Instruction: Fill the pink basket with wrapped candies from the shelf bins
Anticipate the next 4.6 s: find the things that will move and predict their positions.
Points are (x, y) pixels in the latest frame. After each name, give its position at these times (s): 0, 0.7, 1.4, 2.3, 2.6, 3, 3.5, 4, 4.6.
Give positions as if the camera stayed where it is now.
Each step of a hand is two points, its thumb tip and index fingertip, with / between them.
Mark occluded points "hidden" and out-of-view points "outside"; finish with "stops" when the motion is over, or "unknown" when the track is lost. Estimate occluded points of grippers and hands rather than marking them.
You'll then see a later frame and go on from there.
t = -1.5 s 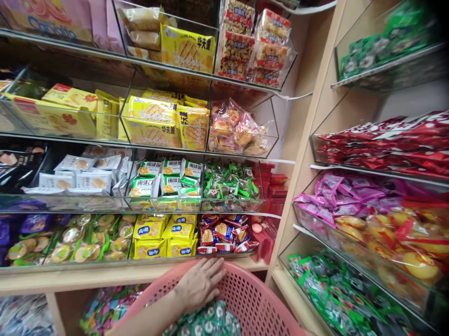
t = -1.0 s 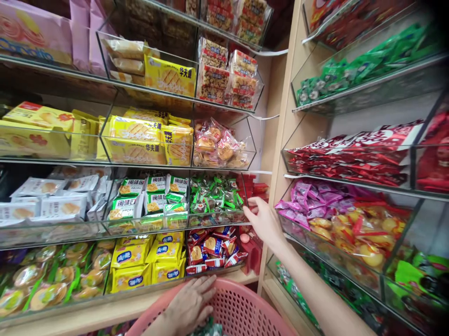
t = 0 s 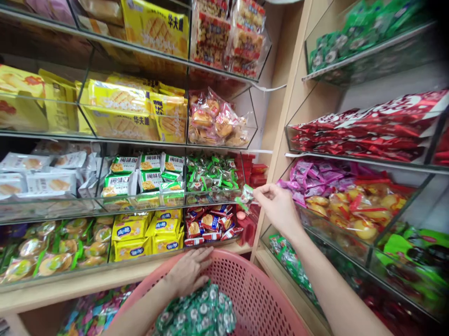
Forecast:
green-edged wrapped candy: (245, 197) (250, 332) (250, 332) (250, 332) (250, 332) (250, 332) hidden hidden hidden
green-edged wrapped candy: hidden hidden (229, 174) (226, 220) (248, 306) (244, 324) hidden hidden hidden
green-edged wrapped candy: hidden hidden hidden hidden hidden hidden hidden (226, 183) (234, 176)
left hand: (207, 280)/(216, 262) (209, 280)/(214, 268) (203, 285)/(211, 274) (207, 279)/(208, 275) stops
right hand: (253, 194)/(253, 198) (242, 292)/(235, 290) (233, 175)/(233, 170) (234, 215)/(237, 217) (256, 298)/(249, 299) (247, 314)/(246, 314) (231, 276)/(231, 278) (226, 184)/(231, 183) (241, 172)/(238, 176)

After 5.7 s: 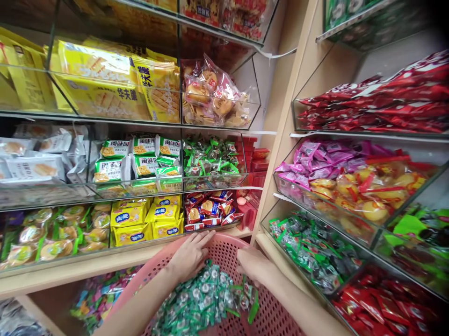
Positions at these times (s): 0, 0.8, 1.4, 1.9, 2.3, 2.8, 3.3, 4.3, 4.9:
green-edged wrapped candy: hidden hidden (229, 153) (240, 193) (248, 280) (243, 293) hidden hidden hidden
green-edged wrapped candy: hidden hidden hidden hidden hidden hidden hidden (218, 166) (228, 182)
right hand: (242, 269)/(238, 271) (231, 156)/(226, 139) (231, 151)/(229, 149) (247, 195)/(243, 191) (252, 276)/(248, 279) (252, 293)/(249, 295) (247, 271)/(247, 280) (220, 159)/(221, 169) (235, 174)/(237, 186)

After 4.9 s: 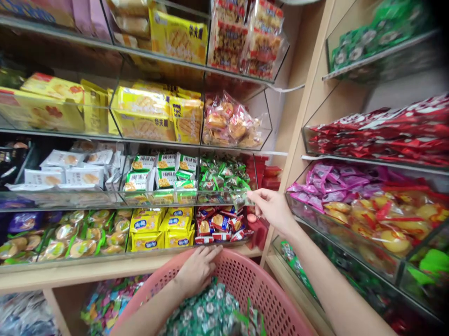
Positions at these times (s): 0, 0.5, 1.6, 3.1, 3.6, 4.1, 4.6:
green-edged wrapped candy: (241, 198) (247, 322) hidden hidden hidden hidden hidden
green-edged wrapped candy: hidden hidden (236, 181) (239, 225) (254, 305) (251, 313) hidden
right hand: (248, 191)/(249, 202) (245, 313)/(252, 316) (231, 185)/(238, 166) (246, 227)/(245, 210) (264, 324)/(245, 295) outside/(249, 312) (258, 312)/(242, 290)

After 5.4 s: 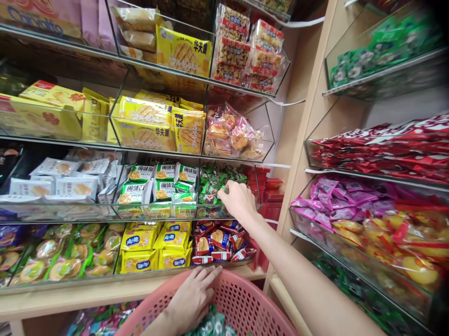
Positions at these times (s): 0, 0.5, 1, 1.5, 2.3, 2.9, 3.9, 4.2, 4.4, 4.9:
green-edged wrapped candy: (222, 190) (243, 196) (263, 323) outside outside stops
green-edged wrapped candy: hidden hidden hidden hidden hidden (225, 194) outside hidden hidden hidden
right hand: (223, 190)/(225, 192) (245, 189)/(244, 197) (259, 303)/(267, 319) outside (226, 195)/(231, 188) (224, 192)/(227, 188) outside outside outside (220, 289)/(217, 285)

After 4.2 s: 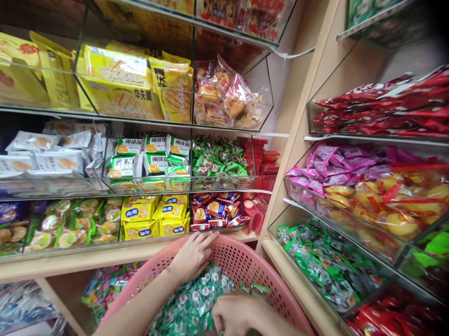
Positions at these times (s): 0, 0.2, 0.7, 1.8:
right hand: outside (233, 333)/(218, 334) (214, 248)/(212, 246) (214, 168)/(212, 168)

